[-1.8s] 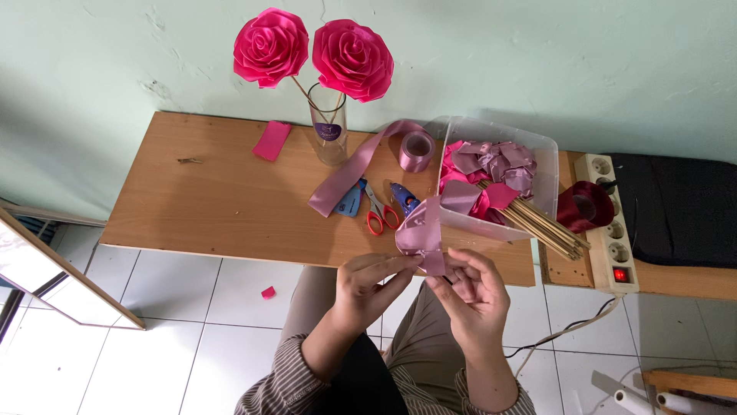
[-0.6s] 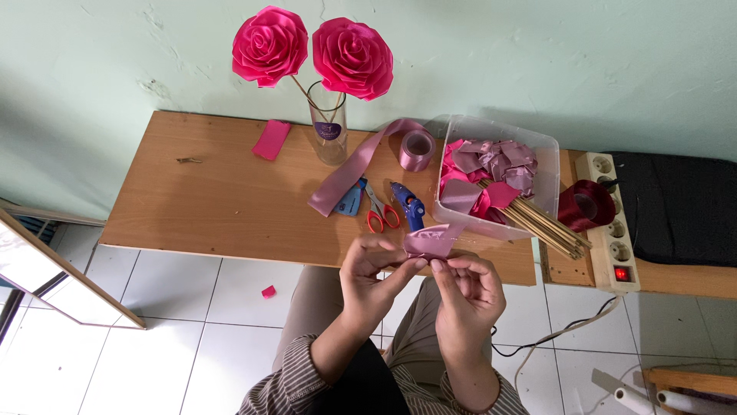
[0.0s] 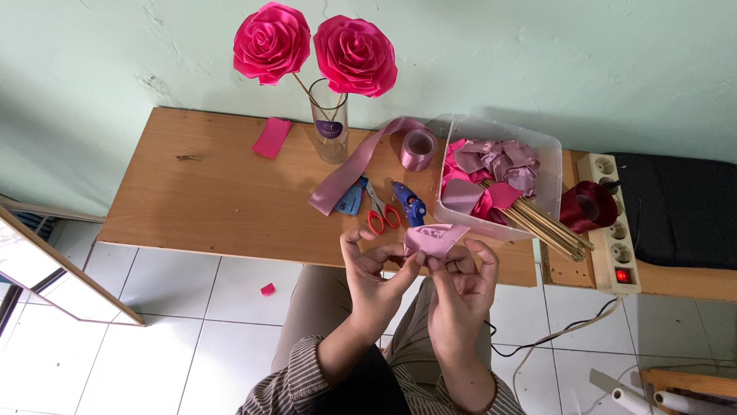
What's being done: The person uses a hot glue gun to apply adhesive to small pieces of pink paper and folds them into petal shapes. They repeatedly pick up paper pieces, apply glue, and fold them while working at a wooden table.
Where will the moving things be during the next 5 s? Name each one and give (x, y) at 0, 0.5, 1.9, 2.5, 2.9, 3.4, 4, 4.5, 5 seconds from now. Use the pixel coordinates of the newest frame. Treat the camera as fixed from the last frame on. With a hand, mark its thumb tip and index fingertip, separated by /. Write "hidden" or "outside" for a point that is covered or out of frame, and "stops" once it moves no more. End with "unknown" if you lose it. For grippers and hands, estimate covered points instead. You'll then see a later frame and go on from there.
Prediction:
mauve satin ribbon petal piece: (433, 240) (436, 236) (452, 251) (453, 251) (455, 253) (456, 257) (452, 253) (508, 169) hidden
left hand: (421, 258)/(378, 242) (419, 254)/(381, 242) (425, 276)/(431, 270) (431, 283)/(434, 274) (436, 277)/(431, 270) (438, 269)/(407, 233) (435, 261)/(402, 234) (404, 248)/(391, 214) (388, 233)/(382, 221)
right hand: (435, 263)/(465, 244) (438, 261)/(462, 239) (459, 285)/(473, 265) (446, 282)/(456, 278) (447, 278)/(455, 280) (450, 271)/(466, 285) (449, 269)/(472, 277) (504, 183)/(514, 181) (458, 196)/(475, 185)

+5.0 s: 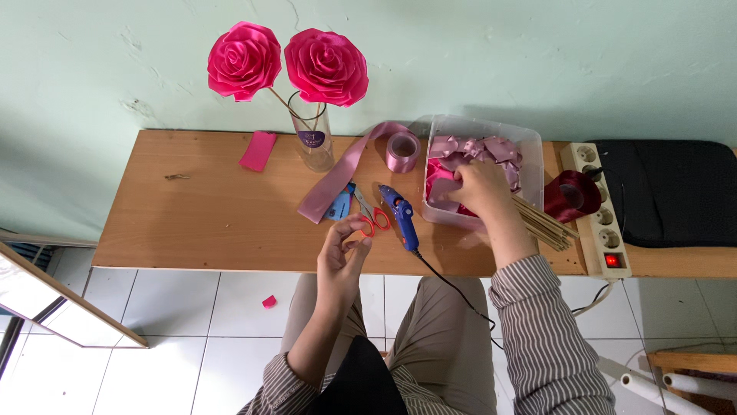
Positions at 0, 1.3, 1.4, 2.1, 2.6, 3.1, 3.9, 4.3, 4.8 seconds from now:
mauve satin ribbon petal piece: (444, 191) (369, 244) (365, 242) (377, 247) (386, 264) (386, 264) (362, 235) (360, 235) (355, 233)
blue hot glue gun: (401, 213) (397, 211) (396, 210) (439, 233) (464, 269) (460, 268) (453, 279) (450, 277) (435, 274)
left hand: (371, 237)/(364, 226) (353, 237)/(359, 236) (347, 237)/(352, 231) (361, 243)/(361, 243) (376, 255)/(374, 247) (376, 255)/(372, 248) (345, 236)/(344, 250) (344, 234)/(346, 241) (339, 233)/(338, 239)
right hand: (441, 195)/(457, 183) (407, 240)/(419, 221) (396, 235)/(412, 219) (420, 255)/(435, 243) (448, 275)/(450, 286) (447, 276)/(456, 304) (439, 285)/(456, 314) (437, 283)/(451, 307) (427, 284)/(460, 309)

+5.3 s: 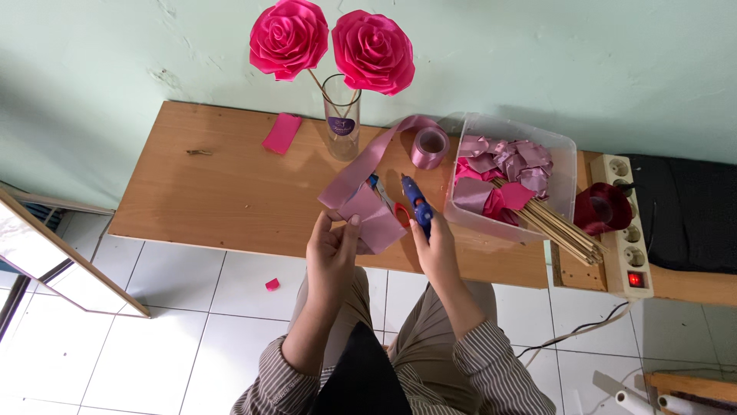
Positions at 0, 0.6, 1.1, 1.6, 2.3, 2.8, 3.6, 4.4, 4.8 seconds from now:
mauve satin ribbon petal piece: (373, 219) (381, 223) (431, 267) (453, 246) (461, 241) (462, 239) (463, 243) stops
left hand: (353, 222)/(353, 219) (368, 219)/(366, 220) (426, 250)/(426, 261) (437, 280)/(438, 248) (451, 278)/(451, 254) (451, 273)/(450, 243) (448, 277)/(448, 248) (448, 279)/(448, 250) (453, 281)/(455, 257)
right hand: (416, 217)/(422, 210) (412, 244)/(437, 214) (457, 290)/(447, 280) (463, 279)/(462, 268) (461, 264)/(468, 260) (471, 268)/(492, 253) (454, 265)/(455, 256) (453, 266)/(452, 261) (494, 246)/(502, 240)

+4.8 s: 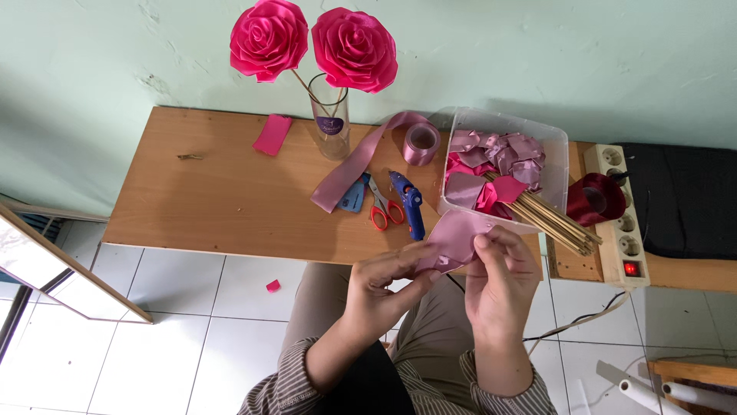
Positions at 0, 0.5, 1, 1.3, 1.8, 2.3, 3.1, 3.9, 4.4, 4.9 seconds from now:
mauve satin ribbon petal piece: (454, 240) (428, 252) (421, 255) (420, 255) (423, 252) (422, 262) (423, 237) (388, 222) (390, 224) (406, 233)
blue hot glue gun: (409, 201) (409, 201) (409, 201) (409, 201) (409, 201) (409, 201) (409, 201) (407, 198) (459, 219) (468, 263)
left hand: (439, 276)/(439, 252) (424, 236)/(435, 235) (424, 234)/(433, 237) (428, 238)/(435, 237) (424, 239)/(432, 237) (434, 244)/(436, 242) (427, 242)/(418, 206) (384, 224)/(381, 216) (377, 226)/(380, 213) (389, 236)/(402, 227)
right hand: (481, 240)/(489, 234) (454, 244)/(456, 240) (450, 247)/(438, 243) (450, 248)/(436, 246) (462, 257)/(455, 242) (434, 256)/(435, 257) (443, 240)/(442, 241) (402, 211)/(414, 198) (441, 242)/(447, 239) (451, 271)/(463, 297)

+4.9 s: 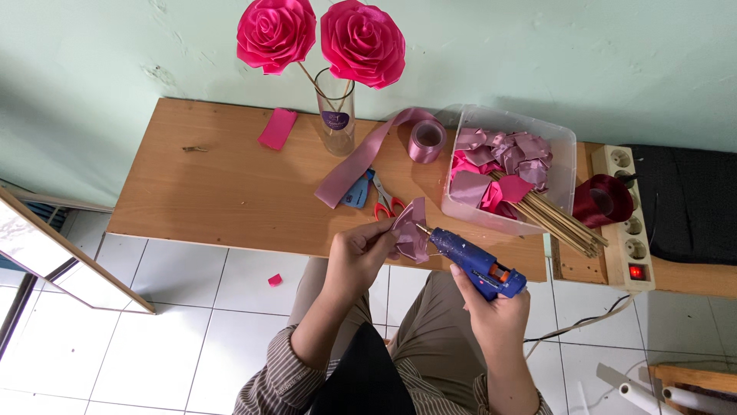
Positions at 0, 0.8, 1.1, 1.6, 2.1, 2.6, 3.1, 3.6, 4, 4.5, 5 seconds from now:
mauve satin ribbon petal piece: (411, 231) (413, 233) (414, 233) (413, 233) (407, 228) (403, 226) (402, 225) (404, 227) (390, 219) (385, 214) (417, 225)
blue hot glue gun: (474, 263) (475, 263) (474, 261) (483, 261) (482, 266) (467, 273) (478, 270) (470, 264) (432, 218) (416, 200) (425, 203)
left hand: (394, 233)/(407, 225) (396, 236)/(407, 228) (397, 237)/(409, 225) (393, 236)/(407, 225) (390, 230)/(399, 216) (387, 229)/(400, 215) (385, 227)/(396, 214) (384, 228)/(397, 215) (372, 222)/(377, 210) (367, 217)/(372, 205) (398, 227)/(405, 212)
right hand: (456, 270)/(467, 297) (458, 270)/(468, 296) (458, 270)/(467, 294) (466, 268)/(481, 299) (464, 274)/(474, 300) (453, 281)/(466, 303) (464, 280)/(474, 303) (458, 275)/(474, 304) (428, 238)/(433, 231) (410, 218)/(427, 203) (429, 261)/(458, 214)

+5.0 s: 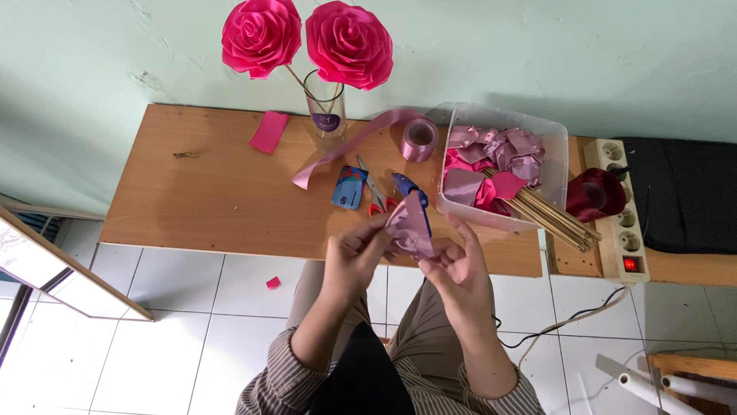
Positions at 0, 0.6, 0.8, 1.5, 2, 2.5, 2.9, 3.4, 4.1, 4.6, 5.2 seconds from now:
mauve satin ribbon petal piece: (410, 227) (439, 237) (436, 240) (439, 244) (442, 244) (444, 246) (446, 246) (447, 245) (435, 303) (454, 254) (456, 252)
left hand: (392, 230)/(398, 215) (430, 275)/(437, 267) (430, 274)/(433, 266) (431, 279)/(430, 273) (436, 273)/(430, 268) (431, 263)/(390, 248) (432, 261)/(391, 246) (432, 259)/(391, 245) (416, 279)/(417, 227) (433, 284)/(438, 275) (433, 282)/(438, 277)
right hand: (423, 263)/(451, 215) (447, 267)/(475, 231) (454, 276)/(479, 241) (447, 278)/(457, 277) (449, 274)/(468, 273) (447, 271)/(473, 257) (448, 267)/(475, 254) (449, 265)/(474, 249) (518, 289)/(438, 289) (532, 294)/(475, 252) (457, 284)/(464, 276)

